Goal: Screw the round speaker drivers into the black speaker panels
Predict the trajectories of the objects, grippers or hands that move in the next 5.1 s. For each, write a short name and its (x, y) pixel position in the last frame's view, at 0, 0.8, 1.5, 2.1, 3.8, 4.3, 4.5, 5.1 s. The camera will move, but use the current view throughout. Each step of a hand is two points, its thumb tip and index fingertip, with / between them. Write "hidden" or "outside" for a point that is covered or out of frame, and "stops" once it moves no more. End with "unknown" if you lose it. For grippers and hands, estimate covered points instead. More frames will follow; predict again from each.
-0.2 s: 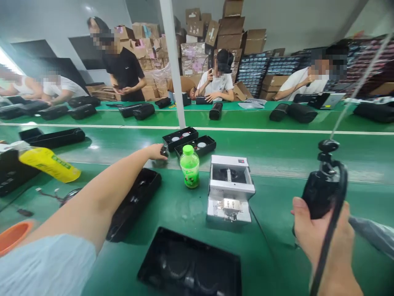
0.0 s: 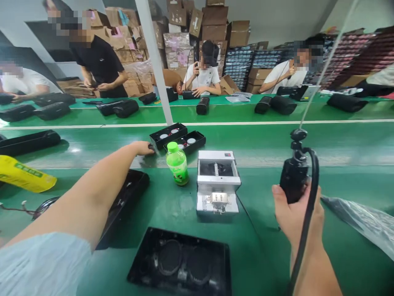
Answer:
black electric screwdriver: (294, 181) (275, 187) stops
black speaker panel: (182, 261) (182, 261) (175, 264) (178, 266) (187, 253) stops
round speaker driver with red wire: (151, 149) outside (186, 266) (199, 263) (195, 253) (200, 254) (199, 253) (201, 247)
round speaker driver with red wire: (48, 209) (48, 209) (48, 209) hidden hidden (168, 257) (168, 254) (174, 245)
left hand: (160, 149)/(158, 144) outside (170, 286)/(161, 235) (171, 286)/(163, 241) unknown

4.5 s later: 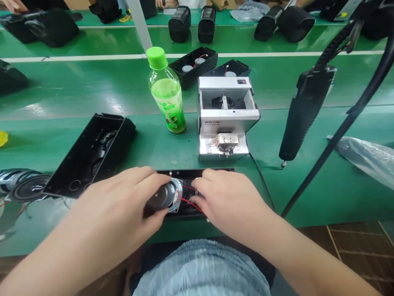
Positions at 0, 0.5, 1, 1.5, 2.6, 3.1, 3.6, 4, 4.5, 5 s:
black electric screwdriver: (305, 113) (305, 113) (305, 113) (305, 113) (305, 113) (305, 113) (305, 113) (301, 118) (392, 119) (385, 124)
round speaker driver with red wire: (200, 191) (203, 187) (205, 189) stops
round speaker driver with red wire: (166, 196) (174, 188) (175, 190) (176, 191) (175, 189) (176, 190) (174, 189) hidden hidden hidden
left hand: (160, 200)/(167, 187) (171, 195)/(175, 180) (167, 200)/(172, 186) (167, 201)/(171, 188) (173, 193)/(177, 181) (172, 195)/(177, 183) (172, 194)/(176, 180) (202, 193)/(207, 183) (199, 196)/(207, 182) (203, 191)/(208, 183)
right hand: (195, 194)/(200, 197) (206, 185)/(212, 197) (206, 188)/(213, 201) (206, 188)/(213, 200) (202, 191)/(201, 185) (202, 190)/(201, 186) unknown

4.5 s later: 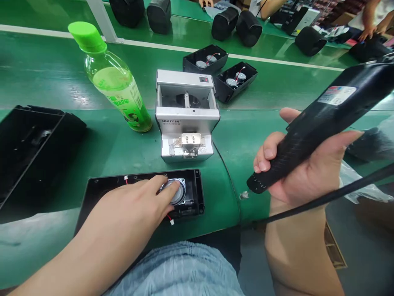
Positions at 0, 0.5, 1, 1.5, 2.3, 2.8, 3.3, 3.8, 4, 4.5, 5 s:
black electric screwdriver: (317, 127) (306, 132) (313, 107) hidden hidden hidden hidden hidden hidden hidden hidden
right hand: (370, 117)/(281, 113) (356, 118)/(277, 117) unknown

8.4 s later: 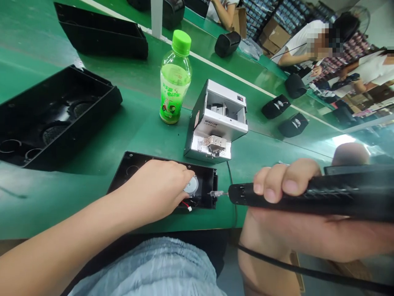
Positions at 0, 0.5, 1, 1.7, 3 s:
black electric screwdriver: (320, 194) (310, 186) (292, 171) (276, 167) (303, 173)

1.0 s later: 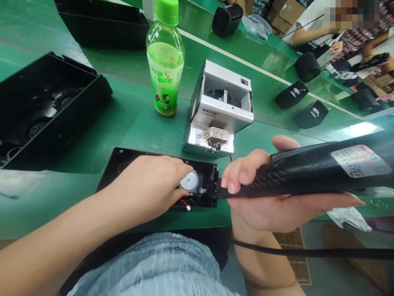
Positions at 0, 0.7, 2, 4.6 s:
black electric screwdriver: (314, 171) (290, 166) (333, 175) hidden
left hand: (182, 188)/(189, 177) (183, 192)/(187, 185) (178, 188)/(185, 180) (175, 190)/(185, 177)
right hand: outside/(281, 139) (369, 204)/(280, 127) unknown

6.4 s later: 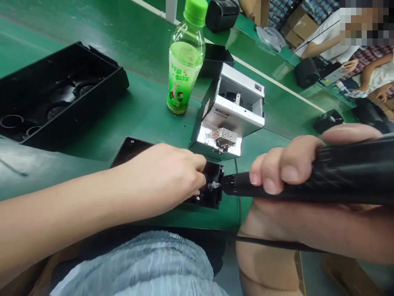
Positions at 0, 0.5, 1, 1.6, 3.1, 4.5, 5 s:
black electric screwdriver: hidden hidden hidden (378, 176) (363, 175) (386, 171) outside

